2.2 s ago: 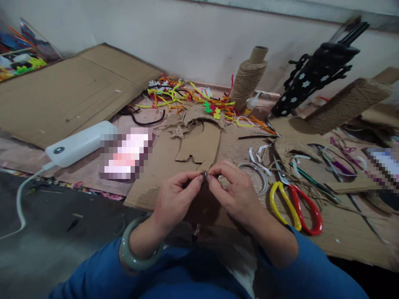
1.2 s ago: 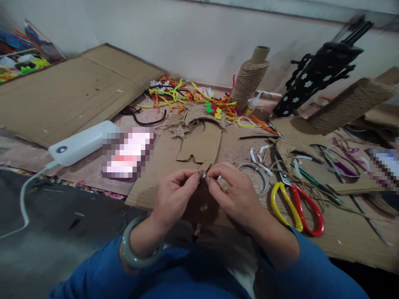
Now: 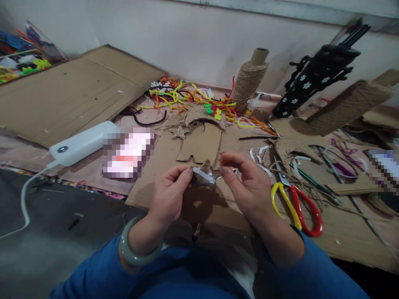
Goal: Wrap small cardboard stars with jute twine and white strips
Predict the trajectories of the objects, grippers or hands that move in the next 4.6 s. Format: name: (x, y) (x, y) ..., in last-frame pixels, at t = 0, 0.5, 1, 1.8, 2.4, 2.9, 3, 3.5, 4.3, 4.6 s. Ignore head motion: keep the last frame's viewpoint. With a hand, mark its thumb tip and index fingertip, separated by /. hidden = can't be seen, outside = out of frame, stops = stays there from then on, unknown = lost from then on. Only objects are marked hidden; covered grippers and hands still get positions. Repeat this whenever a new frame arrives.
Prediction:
small cardboard star: (203, 175) (203, 175) (209, 182) (203, 170) (207, 179) (208, 175) stops
white paper strip: (203, 175) (203, 175) (212, 185) (204, 169) (208, 191) (208, 178) (206, 175) hidden hidden hidden
left hand: (193, 168)/(195, 170) (197, 171)/(197, 173) (204, 178)/(203, 181) (196, 170)/(192, 171) (201, 175)/(202, 176) (201, 175)/(202, 173) (200, 175)/(201, 173) (201, 178)/(203, 172) stops
right hand: (220, 168)/(217, 159) (212, 176)/(207, 170) (215, 176)/(214, 180) (211, 174)/(208, 176) (214, 179)/(202, 163) (225, 165)/(223, 168) (215, 171)/(215, 175) (210, 172)/(209, 178) (208, 172)/(208, 176) (211, 171)/(209, 177)

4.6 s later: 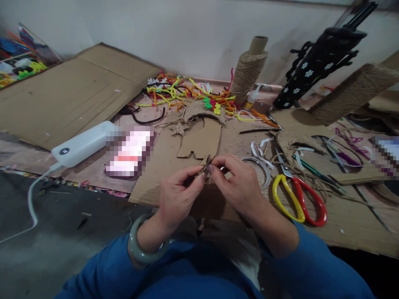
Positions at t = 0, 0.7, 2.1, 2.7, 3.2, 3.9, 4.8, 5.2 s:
small cardboard star: (207, 170) (207, 171) (234, 160) (239, 143) (238, 144) (238, 146) stops
left hand: (204, 174)/(207, 167) (203, 175)/(206, 167) (209, 155)/(203, 149) (239, 143)/(239, 151) (238, 144)/(237, 151) (241, 144)/(239, 152) (237, 147)/(237, 153) (237, 147)/(237, 152)
right hand: (212, 165)/(210, 172) (210, 167)/(209, 171) (245, 151)/(239, 157) (248, 149)/(240, 145) (246, 150)/(238, 148) stops

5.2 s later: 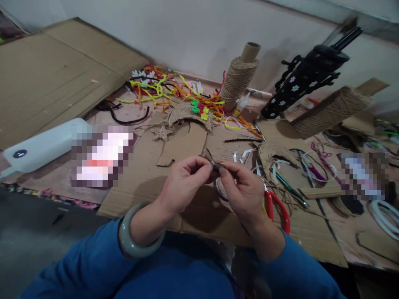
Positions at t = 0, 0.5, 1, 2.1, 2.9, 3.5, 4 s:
small cardboard star: (214, 166) (219, 171) (213, 175) (216, 179) (222, 181) (217, 171) (215, 172)
white paper strip: hidden (217, 173) (212, 178) (218, 181) (224, 182) (219, 170) (217, 169)
left hand: (213, 166)/(213, 170) (205, 164)/(203, 159) (209, 168)/(208, 172) (210, 175)/(211, 180) (215, 183)/(216, 171) (209, 177)/(209, 165) (205, 181)/(213, 170)
right hand: (221, 170)/(216, 167) (229, 167)/(225, 166) (225, 167)/(216, 165) (219, 172)/(217, 163) (223, 165)/(217, 158) (228, 169)/(224, 172) (221, 171)/(220, 173)

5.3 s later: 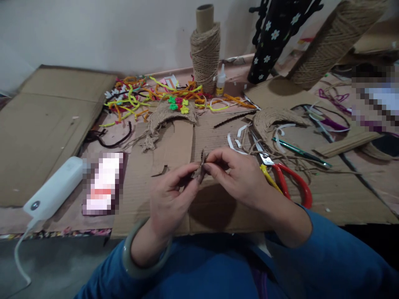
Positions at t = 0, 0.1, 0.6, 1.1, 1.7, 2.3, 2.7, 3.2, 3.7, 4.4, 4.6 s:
left hand: (198, 177)/(201, 166) (198, 177)/(200, 166) (198, 176)/(200, 166) (198, 176)/(201, 166) (199, 176)/(204, 169) (198, 177)/(202, 168) (201, 178)/(200, 166) (201, 170)/(194, 170) (192, 165)/(186, 170) (201, 172)/(198, 174) (197, 169)/(197, 175)
right hand: (206, 164)/(206, 167) (206, 164)/(206, 168) (206, 165)/(206, 168) (207, 164)/(206, 168) (209, 166)/(207, 170) (207, 165)/(208, 169) (208, 165)/(207, 169) (204, 171)/(203, 178) (213, 159)/(213, 150) (208, 164)/(202, 148) (209, 163)/(201, 146)

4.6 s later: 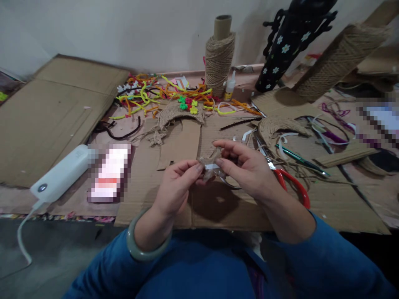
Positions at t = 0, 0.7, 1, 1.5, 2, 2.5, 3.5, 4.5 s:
white paper strip: (211, 167) (215, 171) (218, 163) (215, 152) stops
left hand: (207, 164)/(206, 170) (212, 171)/(210, 177) (209, 167)/(211, 177) (203, 167)/(211, 168) stops
right hand: (217, 161)/(210, 145) (221, 163)/(207, 146) (228, 150)/(219, 141) (210, 162)/(212, 165) (210, 163)/(212, 165) (211, 162)/(212, 165) (211, 164)/(209, 167) (213, 163)/(211, 168)

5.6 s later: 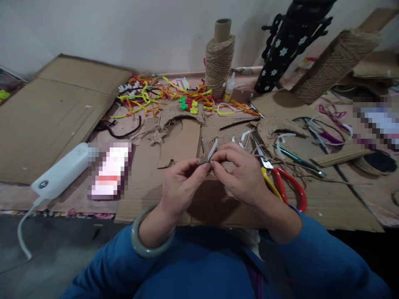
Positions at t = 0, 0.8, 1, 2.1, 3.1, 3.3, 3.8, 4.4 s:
small cardboard star: (208, 158) (204, 155) (204, 155) (207, 156) (207, 156) (208, 158) (214, 163) (213, 162)
white paper strip: (213, 149) (209, 150) (208, 151) (212, 150) (242, 119) (207, 133) stops
left hand: (208, 165)/(209, 165) (201, 163)/(203, 167) (200, 163)/(202, 167) (203, 165)/(208, 168) (202, 163)/(197, 171) (204, 166)/(201, 173) (209, 171)/(206, 178) (199, 162)/(202, 170)
right hand: (214, 161)/(212, 166) (214, 162)/(211, 167) (211, 162)/(211, 164) (210, 163)/(209, 169) (251, 130)/(243, 132) (246, 134)/(237, 128) (221, 151)/(220, 158) (225, 155)/(227, 160)

